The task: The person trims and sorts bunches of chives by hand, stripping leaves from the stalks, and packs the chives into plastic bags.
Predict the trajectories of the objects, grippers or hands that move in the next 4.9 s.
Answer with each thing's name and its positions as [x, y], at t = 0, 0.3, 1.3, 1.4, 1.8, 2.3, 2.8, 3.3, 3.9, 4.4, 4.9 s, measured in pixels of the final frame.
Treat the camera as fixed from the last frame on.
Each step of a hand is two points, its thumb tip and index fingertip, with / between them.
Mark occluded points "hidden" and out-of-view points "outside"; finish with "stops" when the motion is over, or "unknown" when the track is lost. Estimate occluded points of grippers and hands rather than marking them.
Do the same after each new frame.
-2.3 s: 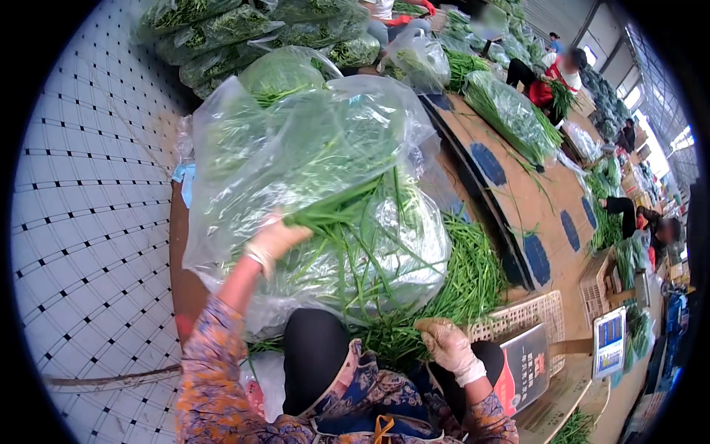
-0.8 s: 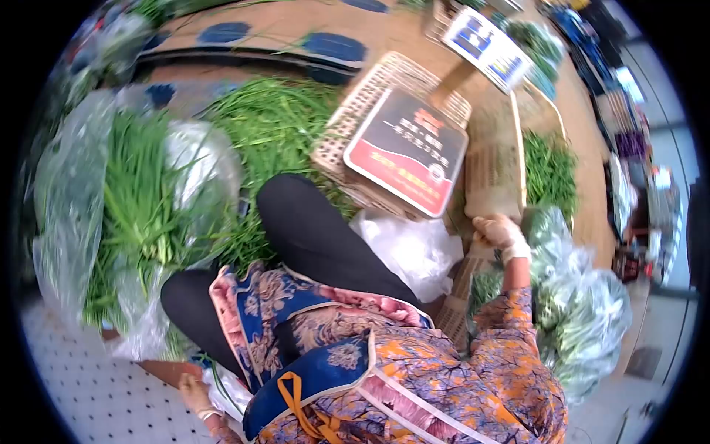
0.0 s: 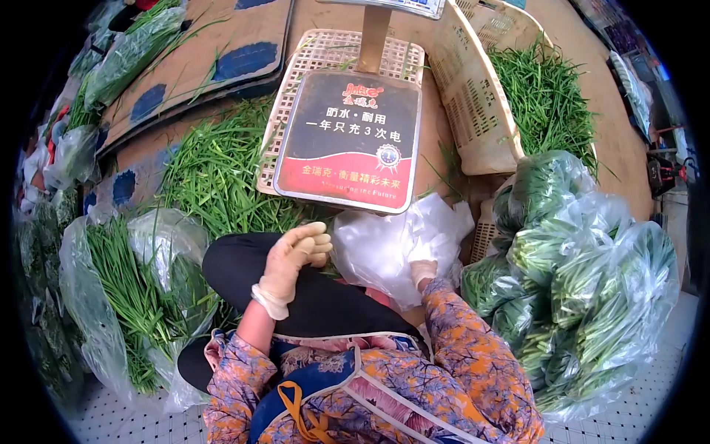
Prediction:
clear plastic bag: [399, 242] [399, 243] [372, 280] [377, 285] [394, 277] [137, 300] [123, 399] [150, 359] [197, 330] [159, 295] [137, 332]
left hand: [312, 241]/[321, 229] [305, 232]/[320, 225] [395, 313]/[398, 302] [390, 307]/[387, 299] [372, 299]/[368, 296] [85, 333]/[89, 303] [80, 408]/[80, 390] [84, 340]/[77, 330] [141, 317]/[144, 313] [135, 335]/[129, 327] [116, 308]/[88, 301]
right hand: [417, 268]/[416, 263] [408, 267]/[409, 266] [421, 287]/[422, 277] [419, 281]/[420, 270] [395, 300]/[390, 276] [410, 250]/[401, 232] [92, 338]/[102, 335] [113, 283]/[126, 286] [164, 287]/[169, 281] [158, 214]/[157, 214] [125, 313]/[97, 291]

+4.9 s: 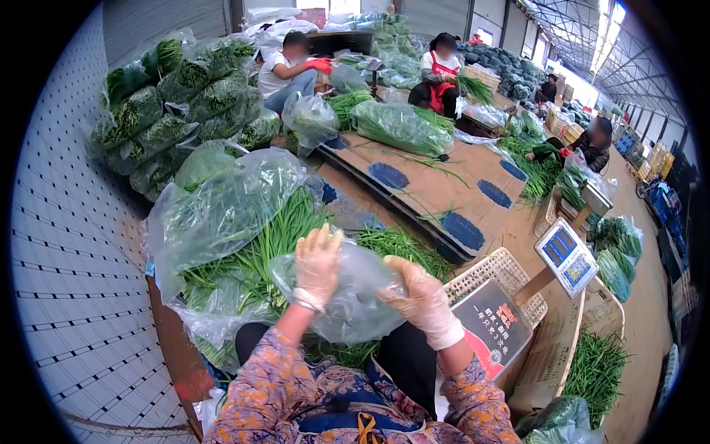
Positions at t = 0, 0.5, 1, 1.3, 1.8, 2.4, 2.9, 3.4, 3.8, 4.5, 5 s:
clear plastic bag: [349, 291] [394, 273] [425, 279] [501, 291] [491, 323] [468, 310] [450, 314] stops
left hand: [344, 262]/[338, 232] [329, 293]/[339, 285] [337, 227]/[348, 228] [424, 235]/[416, 225] [465, 363]/[479, 344] [381, 297]/[382, 283] [288, 305]/[283, 289] [283, 287]/[270, 278] [283, 291]/[267, 277] [285, 292]/[284, 269] [279, 286]/[280, 283]
right hand: [395, 285]/[401, 258] [463, 260]/[463, 257] [518, 304]/[518, 293] [568, 347]/[579, 336] [510, 363]/[528, 348] [462, 320]/[461, 311] [297, 293]/[288, 272] [306, 289]/[288, 280] [279, 278]/[291, 268] [288, 284]/[288, 281] [278, 300]/[267, 292]

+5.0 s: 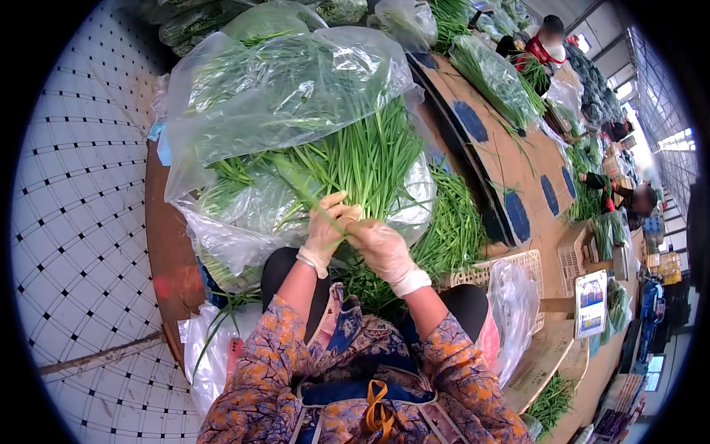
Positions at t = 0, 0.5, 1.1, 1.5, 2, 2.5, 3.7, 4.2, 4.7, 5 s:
bunch of chives: [375, 166] [382, 176] [399, 177] [401, 173] [404, 174] [507, 172] [340, 224] [339, 224] [359, 227] [356, 234]
left hand: [352, 214]/[351, 209] [329, 197]/[329, 197] [354, 214]/[359, 184] [358, 218]/[363, 196] [339, 203]/[354, 188] [356, 220]/[370, 203] [367, 276]/[381, 276] [365, 278]/[371, 277] [380, 292]/[381, 278] [372, 285]/[386, 280]
right hand: [355, 241]/[349, 230] [374, 260]/[380, 252] [399, 216]/[396, 221] [386, 213]/[390, 210] [404, 217]/[406, 207] [521, 215]/[517, 212] [392, 265]/[389, 267] [410, 271]/[400, 274] [385, 274]/[388, 276] [392, 271]/[388, 272]

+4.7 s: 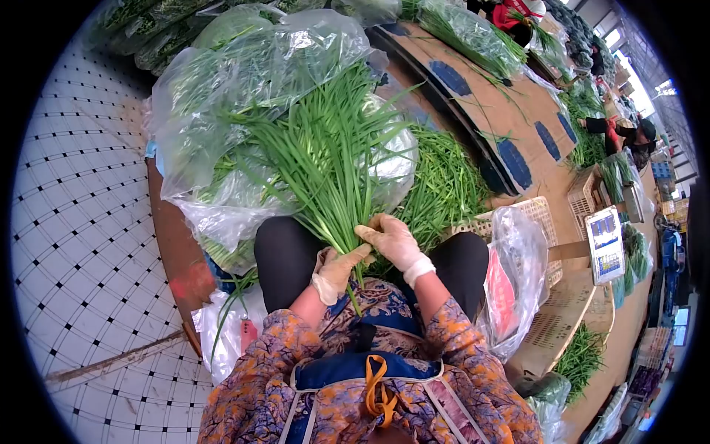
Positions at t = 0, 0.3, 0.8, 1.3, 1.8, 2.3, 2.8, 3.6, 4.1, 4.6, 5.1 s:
bunch of chives: [331, 183] [328, 189] [323, 192] [333, 183] [337, 185] [346, 181] [352, 187] [347, 188] [353, 177] [323, 175] [325, 179]
left hand: [364, 244]/[366, 233] [354, 238]/[369, 233] [360, 245]/[365, 239] [365, 255]/[361, 241] [361, 245]/[365, 251] [358, 248]/[360, 239] [353, 239]/[365, 241] [352, 227]/[360, 229] [370, 231]/[366, 217] [351, 214]/[370, 218] [359, 226]/[358, 221]
right hand: [367, 227]/[373, 230] [373, 222]/[371, 224] [377, 234]/[380, 238] [349, 231]/[355, 220] [362, 228]/[359, 227] [348, 238]/[353, 231] [370, 233]/[372, 240] [457, 225]/[453, 226] [367, 230]/[373, 203] [362, 247]/[364, 239] [389, 243]/[405, 216]

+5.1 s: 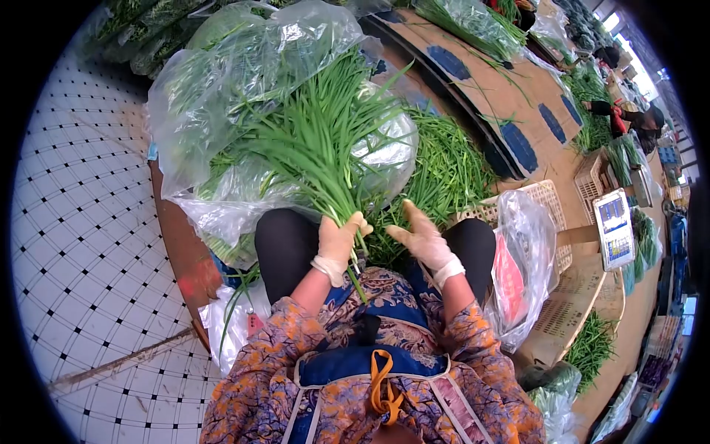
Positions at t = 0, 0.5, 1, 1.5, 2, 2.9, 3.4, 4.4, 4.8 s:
bunch of chives: [322, 169] [364, 181] [365, 177] [365, 178] [367, 178] [362, 172] [378, 153] [375, 185] [375, 188]
left hand: [358, 214]/[357, 209] [370, 236]/[380, 236] [370, 236]/[378, 232] [366, 228]/[373, 227] [356, 224]/[376, 222] [363, 222]/[364, 211] [370, 224]/[358, 195] [382, 248]/[382, 239] [372, 241]/[379, 239]
right hand: [389, 230]/[405, 203] [374, 217]/[368, 220] [380, 209]/[383, 216] [380, 252]/[382, 257] [373, 235]/[379, 223] [411, 280]/[413, 282] [381, 222]/[366, 214] [380, 232]/[385, 237] [387, 234]/[389, 239]

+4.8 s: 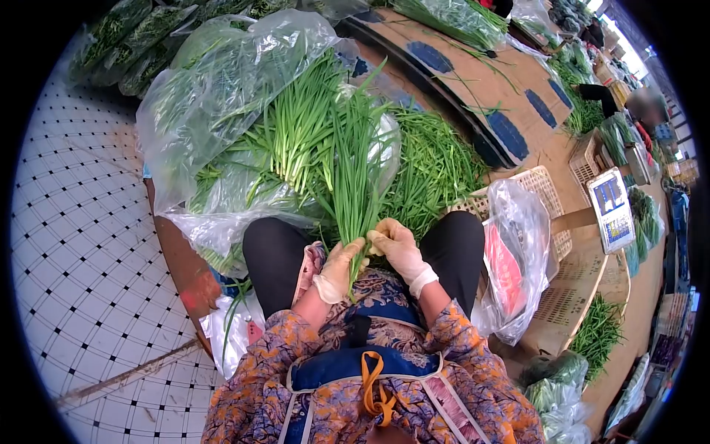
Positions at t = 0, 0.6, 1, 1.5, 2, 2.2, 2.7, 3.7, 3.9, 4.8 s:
clear plastic bag: [517, 255] [517, 255] [517, 255] [526, 246] [527, 248] [533, 242] [517, 227] stops
bunch of chives: [355, 189] [365, 181] [494, 133] [491, 212] [509, 261] [522, 255] [523, 238] stops
bunch of chives: hidden hidden hidden hidden hidden hidden [316, 112] [303, 113] [311, 110] outside
left hand: [357, 242]/[365, 239] [373, 241]/[367, 229] [444, 229]/[447, 210] [516, 188]/[496, 180] [516, 187]/[512, 184] [517, 194]/[505, 173] [347, 196]/[344, 181] [302, 168]/[302, 150] [328, 168]/[334, 148] [338, 159]/[339, 150]
right hand: [370, 234]/[374, 238] [376, 235]/[386, 216] [491, 214]/[504, 187] [521, 257]/[533, 233] [526, 286]/[533, 280] [518, 282]/[530, 275] [473, 210]/[473, 190] [339, 142]/[346, 144] [343, 145]/[356, 141] [430, 33]/[431, 20]

